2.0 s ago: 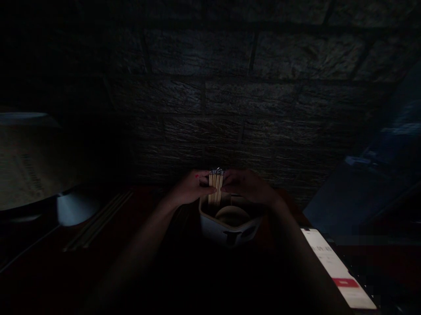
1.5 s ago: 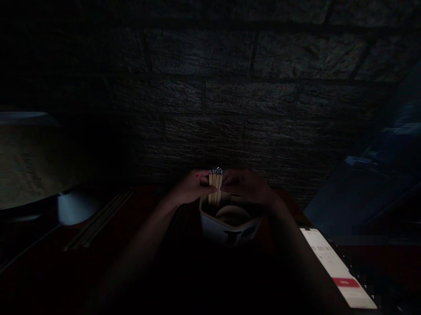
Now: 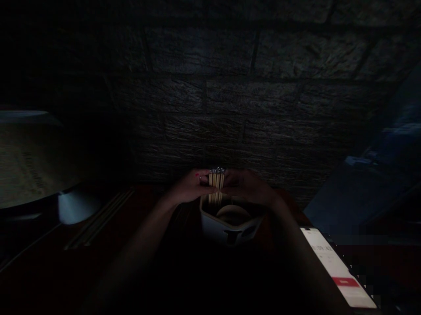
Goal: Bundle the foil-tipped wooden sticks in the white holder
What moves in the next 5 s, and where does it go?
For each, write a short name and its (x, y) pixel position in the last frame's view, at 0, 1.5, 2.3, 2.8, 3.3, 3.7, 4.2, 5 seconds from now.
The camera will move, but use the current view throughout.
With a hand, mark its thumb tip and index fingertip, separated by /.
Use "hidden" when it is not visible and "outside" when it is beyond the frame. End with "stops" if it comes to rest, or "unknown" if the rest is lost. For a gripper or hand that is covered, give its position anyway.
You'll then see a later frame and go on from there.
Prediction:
left hand: (218, 192)/(223, 179) (221, 186)/(222, 183) (217, 188)/(218, 189) (217, 188)/(217, 190) (218, 189)/(218, 189) (217, 192)/(217, 194) stops
right hand: (222, 191)/(220, 187) (221, 189)/(218, 188) (221, 191)/(219, 192) (220, 191)/(219, 192) (220, 192)/(219, 193) (219, 194)/(220, 192) (214, 200)/(210, 185) (213, 204)/(213, 197)

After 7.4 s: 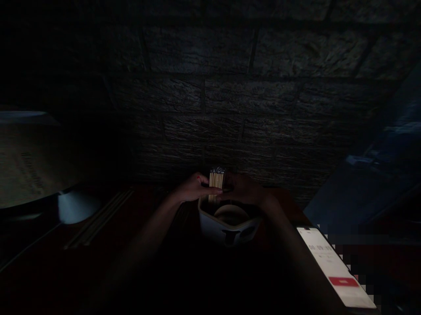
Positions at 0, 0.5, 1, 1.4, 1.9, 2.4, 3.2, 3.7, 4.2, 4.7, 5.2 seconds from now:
right hand: (217, 200)/(215, 186) (214, 185)/(210, 180) (212, 183)/(210, 181) (211, 184)/(209, 181) (213, 184)/(208, 179) (215, 185)/(214, 180) (215, 184)/(214, 180) (218, 187)/(216, 179) (217, 185)/(215, 180) (216, 185)/(214, 181) (222, 189)/(223, 186)

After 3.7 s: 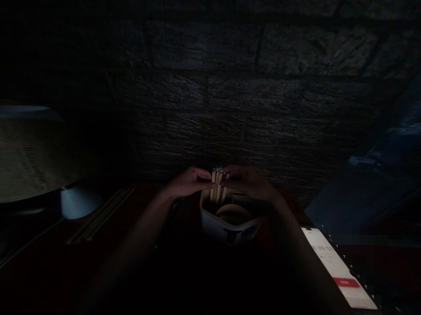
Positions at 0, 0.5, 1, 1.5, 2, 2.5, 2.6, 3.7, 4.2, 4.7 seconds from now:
left hand: (217, 186)/(218, 186) (218, 188)/(220, 187) (220, 189)/(220, 191) (220, 189)/(221, 190) (221, 190)/(221, 191) (221, 189)/(220, 190) (221, 190)/(220, 191) (213, 181)/(215, 177) stops
right hand: (221, 185)/(219, 177) (220, 183)/(218, 178) (219, 183)/(216, 179) (226, 187)/(226, 184) (221, 185)/(223, 184) (221, 185)/(222, 182) (221, 186)/(221, 182) (219, 188)/(215, 183) (215, 185)/(210, 181) (217, 184)/(211, 179)

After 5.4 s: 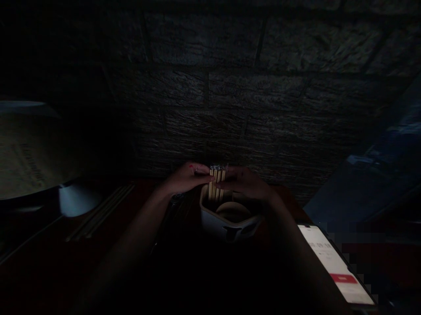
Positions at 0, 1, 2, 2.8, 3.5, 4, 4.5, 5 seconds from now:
right hand: (218, 186)/(212, 179) (225, 180)/(223, 178) (221, 186)/(221, 182) (217, 181)/(213, 179) (218, 183)/(213, 179) (218, 183)/(213, 178) (218, 187)/(213, 180) (224, 190)/(221, 182)

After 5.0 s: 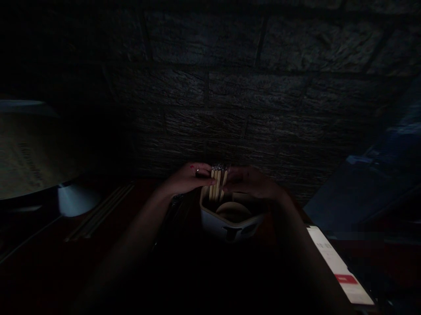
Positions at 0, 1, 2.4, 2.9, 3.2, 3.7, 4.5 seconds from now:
right hand: (225, 190)/(221, 182) (222, 185)/(221, 184) (218, 186)/(214, 182) (214, 183)/(209, 177) stops

